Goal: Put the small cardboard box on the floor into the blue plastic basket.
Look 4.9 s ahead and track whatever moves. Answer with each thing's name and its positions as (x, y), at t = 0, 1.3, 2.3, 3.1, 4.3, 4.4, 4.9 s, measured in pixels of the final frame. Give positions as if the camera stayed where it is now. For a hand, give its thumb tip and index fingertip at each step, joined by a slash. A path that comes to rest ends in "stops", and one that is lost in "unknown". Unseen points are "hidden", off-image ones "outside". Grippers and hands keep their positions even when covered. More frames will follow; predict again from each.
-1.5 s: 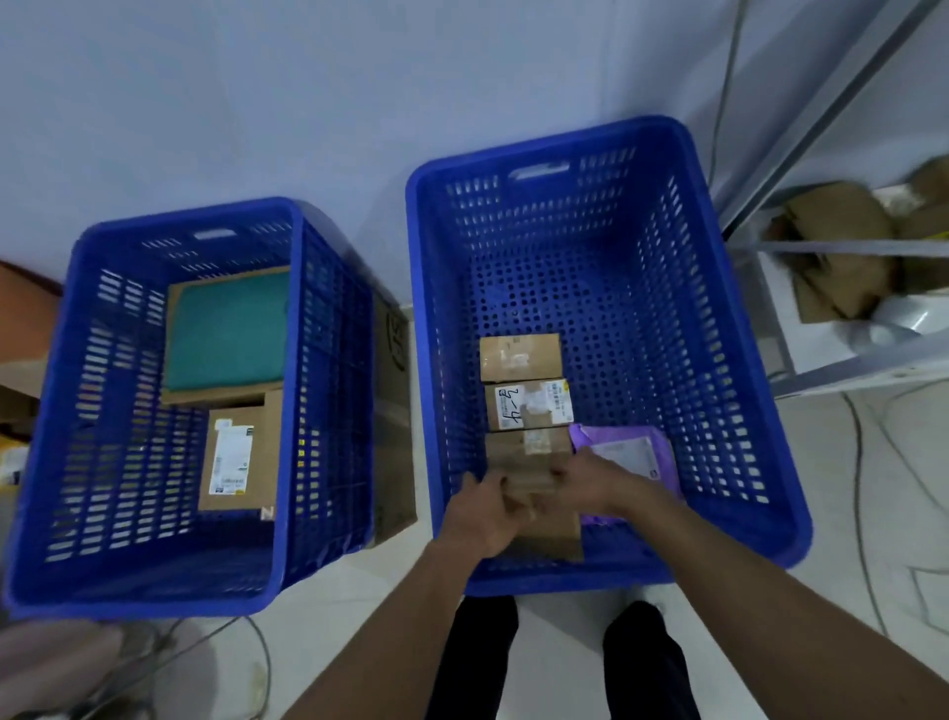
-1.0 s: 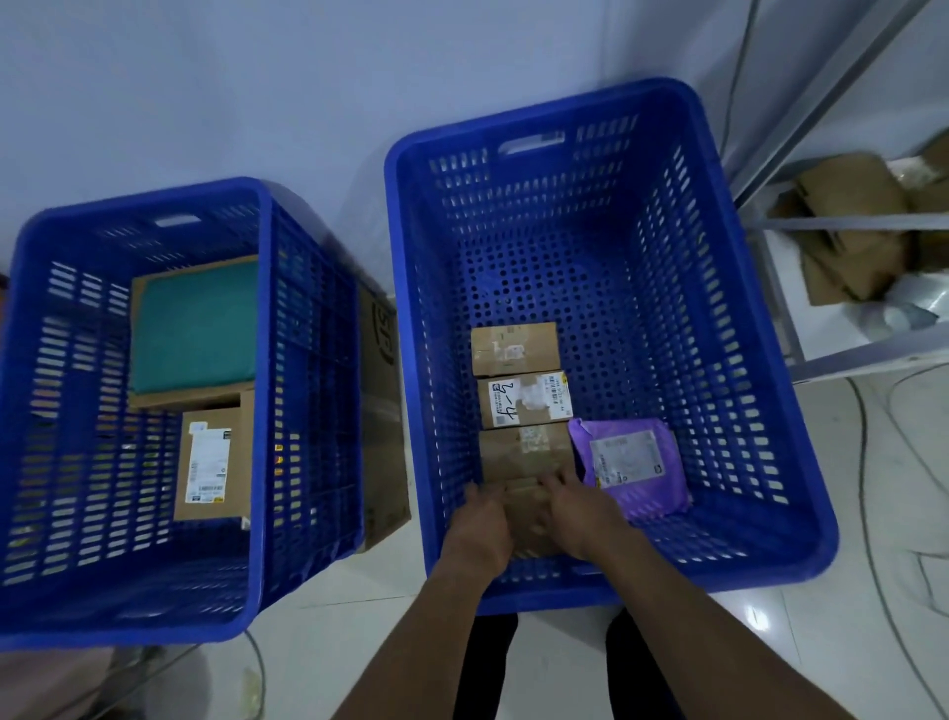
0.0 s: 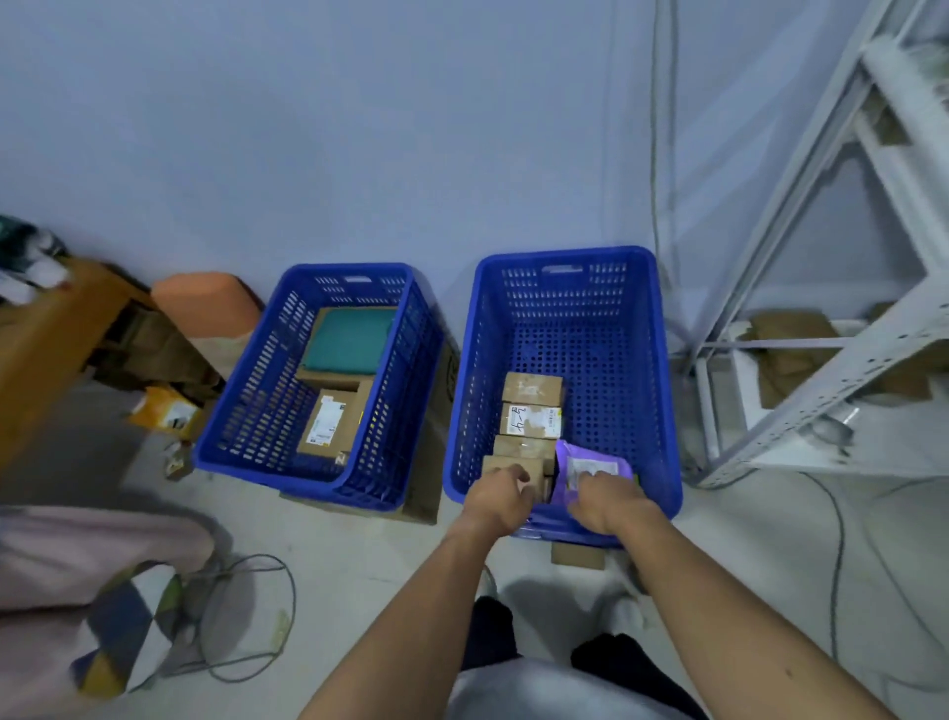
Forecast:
plain oblong cardboard box: (578, 555) (578, 555) (578, 562) (568, 612) (498, 470) (505, 444) (522, 373)
left hand: (531, 486)/(526, 478) (547, 636)/(542, 614) (557, 563)/(560, 547) (539, 632)/(535, 588) (461, 495)/(457, 439) (470, 470)/(466, 415) (499, 386)/(470, 354)
right hand: (574, 499)/(583, 486) (620, 631)/(636, 608) (597, 571)/(593, 551) (606, 630)/(594, 588) (530, 503)/(537, 425) (542, 476)/(544, 400) (545, 382)/(569, 338)

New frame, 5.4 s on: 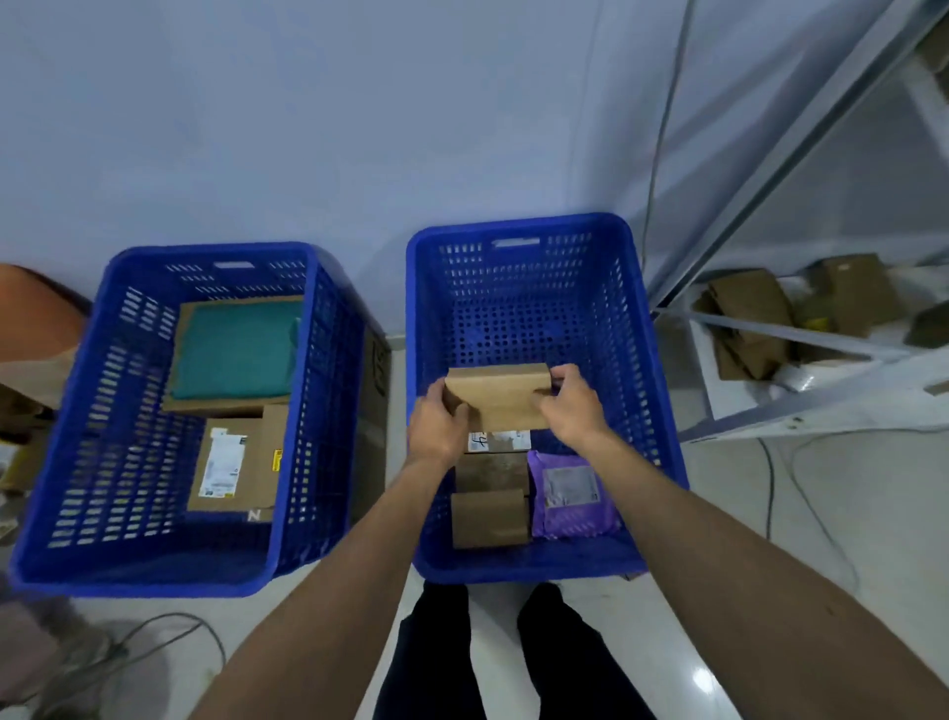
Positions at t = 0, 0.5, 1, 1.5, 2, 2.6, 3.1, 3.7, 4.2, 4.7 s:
plain oblong cardboard box: (498, 395) (490, 451) (486, 462) stops
cardboard box with white label and yellow sticker: (633, 566) (633, 566) (633, 566) (633, 566) (633, 566) (633, 566) (633, 566) (631, 556) (644, 593) outside
left hand: (463, 406)/(454, 384) (469, 462)/(462, 454) (470, 483)/(456, 469) (466, 515)/(440, 498) (509, 601)/(490, 559) outside/(588, 686) (627, 646)/(619, 621) (629, 585)/(605, 542) (639, 618)/(618, 577) outside/(687, 719)
right hand: (531, 394)/(546, 379) (504, 453)/(526, 449) (506, 474)/(535, 455) (559, 510)/(592, 487) (592, 594)/(611, 542) outside (685, 662)/(696, 641) (646, 570)/(652, 546) (657, 608)/(664, 585) outside/(767, 711)

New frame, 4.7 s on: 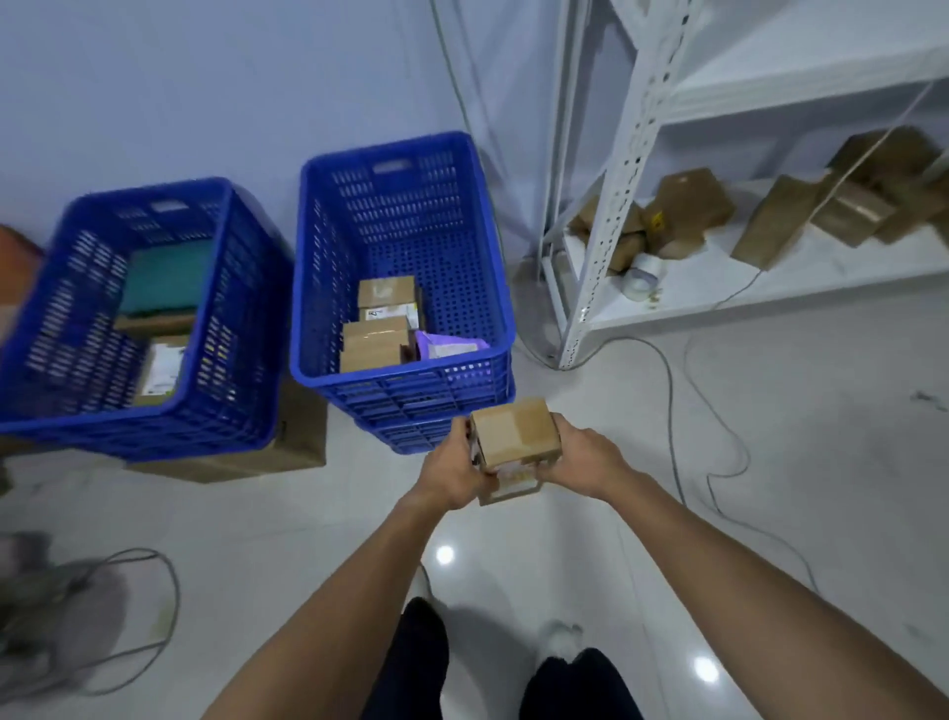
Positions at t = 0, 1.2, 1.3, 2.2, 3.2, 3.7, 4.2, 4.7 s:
cardboard box with white label and yellow sticker: (513, 447) (75, 478) (45, 471) (15, 312) (28, 346) (34, 338) (45, 327) (114, 345)
left hand: (507, 481)/(478, 426) (9, 533)/outside outside outside outside/(15, 348) outside/(19, 330) (36, 315)/(49, 317) (104, 351)/(103, 351)
right hand: (533, 470)/(541, 416) (65, 528)/(90, 431) (35, 521)/(55, 428) (17, 321)/(34, 271) (32, 348)/(87, 322) (13, 324)/(83, 321) (51, 322)/(75, 320) (128, 344)/(150, 348)

